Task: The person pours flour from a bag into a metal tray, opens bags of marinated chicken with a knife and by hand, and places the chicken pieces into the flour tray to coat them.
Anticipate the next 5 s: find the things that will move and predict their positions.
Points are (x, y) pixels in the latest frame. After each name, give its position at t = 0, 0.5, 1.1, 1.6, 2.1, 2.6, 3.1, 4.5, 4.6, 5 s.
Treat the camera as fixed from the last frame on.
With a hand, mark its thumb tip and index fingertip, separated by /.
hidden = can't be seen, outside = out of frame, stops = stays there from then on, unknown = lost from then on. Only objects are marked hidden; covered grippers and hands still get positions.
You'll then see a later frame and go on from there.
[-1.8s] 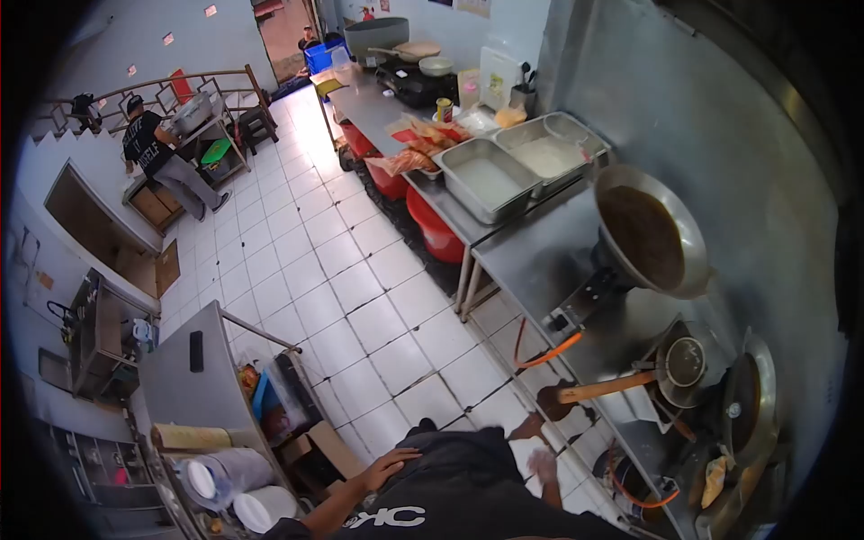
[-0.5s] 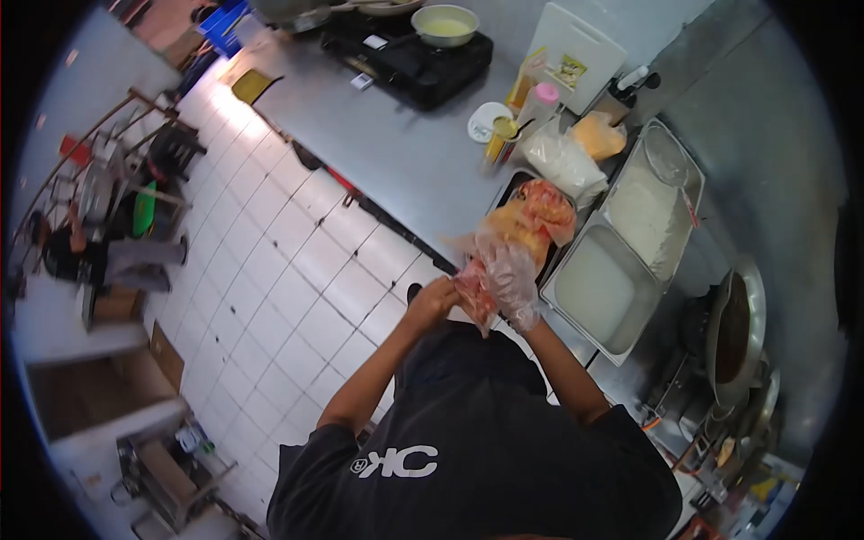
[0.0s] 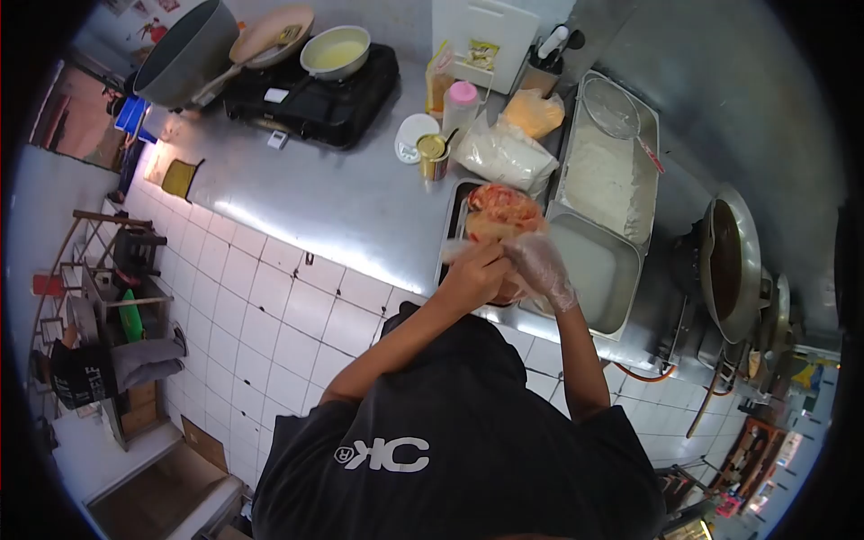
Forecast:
red-printed bag of marinated chicken: (506, 209) (506, 209) (489, 198) (501, 188) (507, 196) (508, 169) (509, 143) stops
red-printed bag of marinated chicken: (487, 231) (487, 231) (487, 231) (487, 231) (489, 232) (506, 198) (501, 202) (506, 177) stops
red-printed bag of marinated chicken: (475, 252) (483, 266) (481, 253) (481, 253) (481, 253) (481, 253) (481, 253) (484, 249) (498, 244) (507, 218)
left hand: (506, 277)/(506, 272) (469, 296)/(472, 276) (478, 199)/(479, 187) (503, 169)/(501, 161) (497, 190)/(495, 185) (517, 156)/(506, 147) (499, 174)/(491, 166) (444, 250)/(449, 251) (469, 232)/(471, 233) (476, 208)/(476, 196)
right hand: (504, 261)/(508, 259) (512, 254)/(511, 235) (506, 194)/(502, 189) (544, 223)/(538, 209) (484, 257)/(483, 245) (520, 157)/(523, 153) (508, 204)/(525, 187) (501, 258)/(499, 249) (520, 242)/(521, 236) (528, 298)/(524, 272)

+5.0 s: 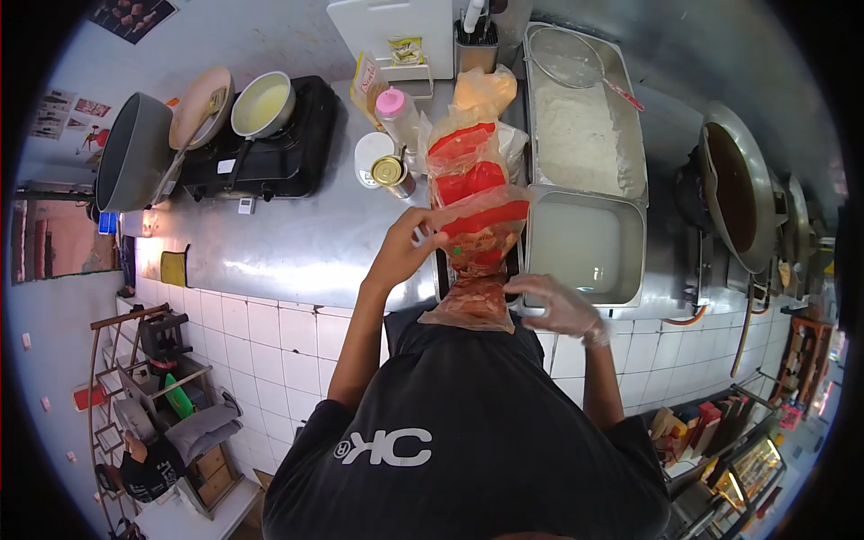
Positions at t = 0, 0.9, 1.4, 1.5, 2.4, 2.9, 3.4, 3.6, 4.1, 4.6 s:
white-handled kitchen knife: (473, 16) (473, 16) (473, 16) (473, 16) (473, 16) (477, 4) outside outside (693, 181) (682, 213)
clear bag of marinated chicken: (471, 305) (480, 294) (476, 265) stops
left hand: (444, 235)/(441, 221) (452, 313)/(451, 313) (421, 281)/(414, 263) (414, 317)/(414, 296) (387, 121)/(385, 120) (490, 5)/outside outside outside (569, 197)/(584, 203) (485, 200)/(497, 197)
right hand: (525, 309)/(514, 282) (512, 294)/(511, 295) (524, 249)/(526, 234) (519, 260)/(519, 244) (544, 252)/(544, 243) (589, 244)/(591, 242) (584, 252)/(583, 246) (577, 249)/(577, 240) (631, 222)/(583, 132) (640, 229)/(630, 211)

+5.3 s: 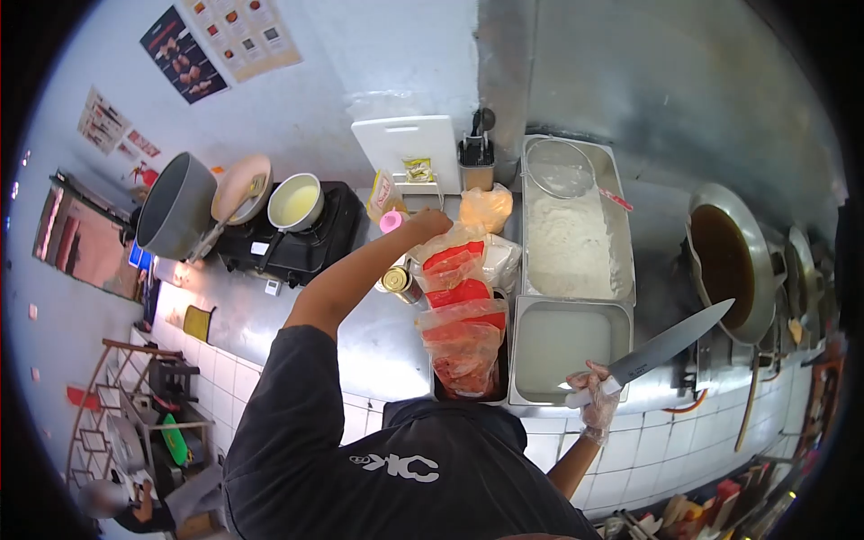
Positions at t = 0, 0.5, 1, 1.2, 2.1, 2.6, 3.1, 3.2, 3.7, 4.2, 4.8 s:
white-handled kitchen knife: (651, 355) (652, 368) (640, 356) (641, 356) (613, 335) (580, 307) (568, 344) stops
small full bag of white flour: hidden hidden hidden hidden (355, 343) (409, 390) stops
nearly empty clear flour bag: hidden hidden hidden hidden hidden hidden hidden hidden (399, 94) (539, 144) (622, 223)
left hand: (439, 232)/(438, 233) (461, 223)/(456, 222) (459, 232)/(453, 231) (462, 213)/(457, 217) (340, 306)/(338, 306) (418, 350)/(417, 357) (390, 228)/(386, 246) (399, 178)/(394, 185) (373, 55)/(379, 53) (526, 59)/(531, 53) (602, 153)/(600, 140)
right hand: (593, 374)/(590, 362) (592, 387)/(591, 374) (583, 379)/(580, 368) (582, 378)/(578, 368) (562, 367)/(558, 359) (561, 349)/(559, 346) (558, 385)/(577, 384) (558, 384)/(578, 382) (576, 380)/(598, 384) (590, 298)/(603, 274) (685, 264)/(685, 267)

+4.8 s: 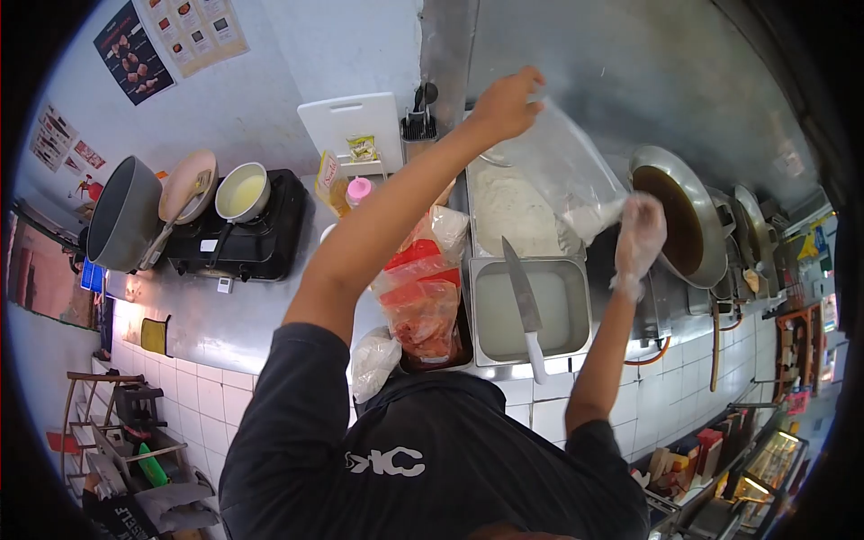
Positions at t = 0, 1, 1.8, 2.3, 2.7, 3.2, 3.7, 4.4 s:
nearly empty clear flour bag: (564, 169) (558, 174) (567, 164) (567, 186) (572, 187) (582, 188) (575, 184) (556, 159)
left hand: (540, 108)/(538, 96) (317, 434)/(317, 433) (340, 443)/(342, 438) (348, 444)/(349, 439) (343, 442)/(345, 438) (336, 440)/(339, 436) (316, 414)/(319, 412) (284, 373)/(287, 364)
right hand: (630, 201)/(630, 205) (588, 146)/(595, 146) (588, 132)/(592, 129) (585, 142)/(588, 136) (593, 147)/(596, 142) (595, 151)/(597, 147) (591, 159)/(597, 154) (554, 138)/(558, 131)

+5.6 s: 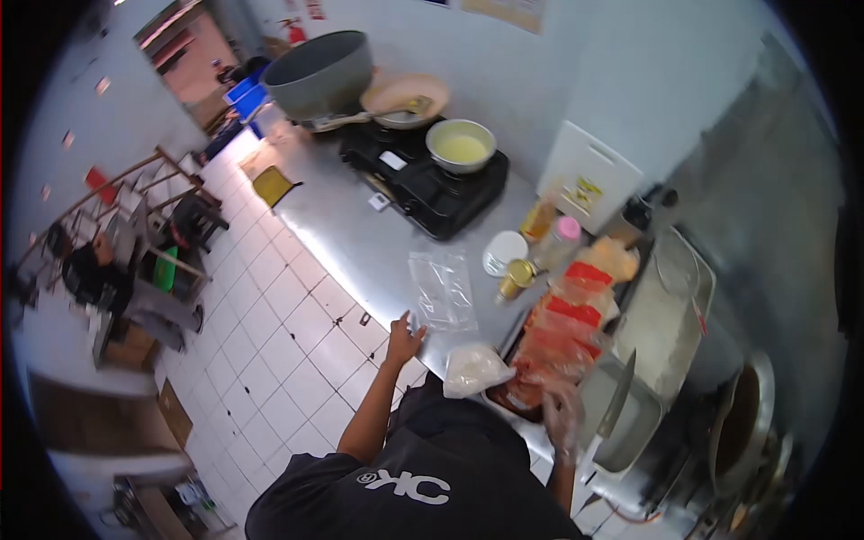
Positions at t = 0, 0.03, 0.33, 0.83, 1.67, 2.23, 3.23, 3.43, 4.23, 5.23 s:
white-handled kitchen knife: (610, 413) (610, 413) (616, 403) (615, 407) (540, 419) (480, 422) (481, 413) (481, 404) (663, 239) (649, 204)
small full bag of white flour: (474, 370) (474, 370) (475, 364) (478, 365) (476, 351) (464, 353) stops
left hand: (423, 328)/(409, 311) (423, 330)/(411, 315) (479, 410)/(479, 384) (471, 395)/(477, 378) (477, 353)/(464, 343) (463, 346)/(459, 338) (477, 345)/(474, 339) (475, 366)/(474, 361) (465, 361)/(462, 355) (469, 355)/(473, 342)
right hand: (546, 396)/(549, 390) (553, 398)/(556, 393) (598, 422)/(602, 419) (596, 436)/(600, 443) (559, 462)/(553, 466) (469, 458)/(478, 471) (482, 448)/(495, 462) (478, 430)/(490, 444) (670, 269)/(678, 283) (552, 292)/(548, 283)

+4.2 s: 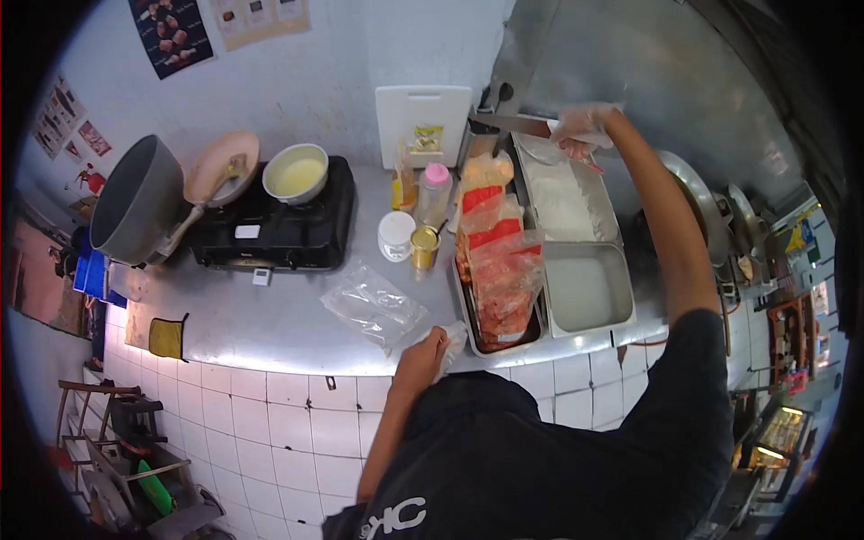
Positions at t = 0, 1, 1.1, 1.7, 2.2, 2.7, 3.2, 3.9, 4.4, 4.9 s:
white-handled kitchen knife: (524, 126) (489, 108) stops
wire sieve with red handle: (543, 146) (543, 146) (543, 146) (543, 146) (543, 146) (570, 149) (519, 152) (360, 305) stops
small full bag of white flour: (447, 346) (441, 334) (443, 332) (451, 331) (445, 327) (445, 351) (427, 368) (418, 372) (451, 352) (439, 350)
left hand: (448, 342)/(441, 340) (446, 335)/(440, 322) (455, 339)/(452, 330) (437, 363)/(446, 357) (443, 345)/(444, 340) (450, 349)/(445, 345) (459, 356)/(453, 353) (461, 364)/(454, 359) (453, 362)/(451, 356) (441, 370)/(442, 364)
right hand: (550, 143)/(564, 148) (473, 230)/(463, 227) (483, 303)/(474, 299) (476, 338)/(471, 332) (581, 163)/(574, 157) (595, 170)/(599, 171) (569, 210)/(580, 215) (408, 313)/(416, 304) (464, 353)/(449, 342) (456, 349)/(455, 350)

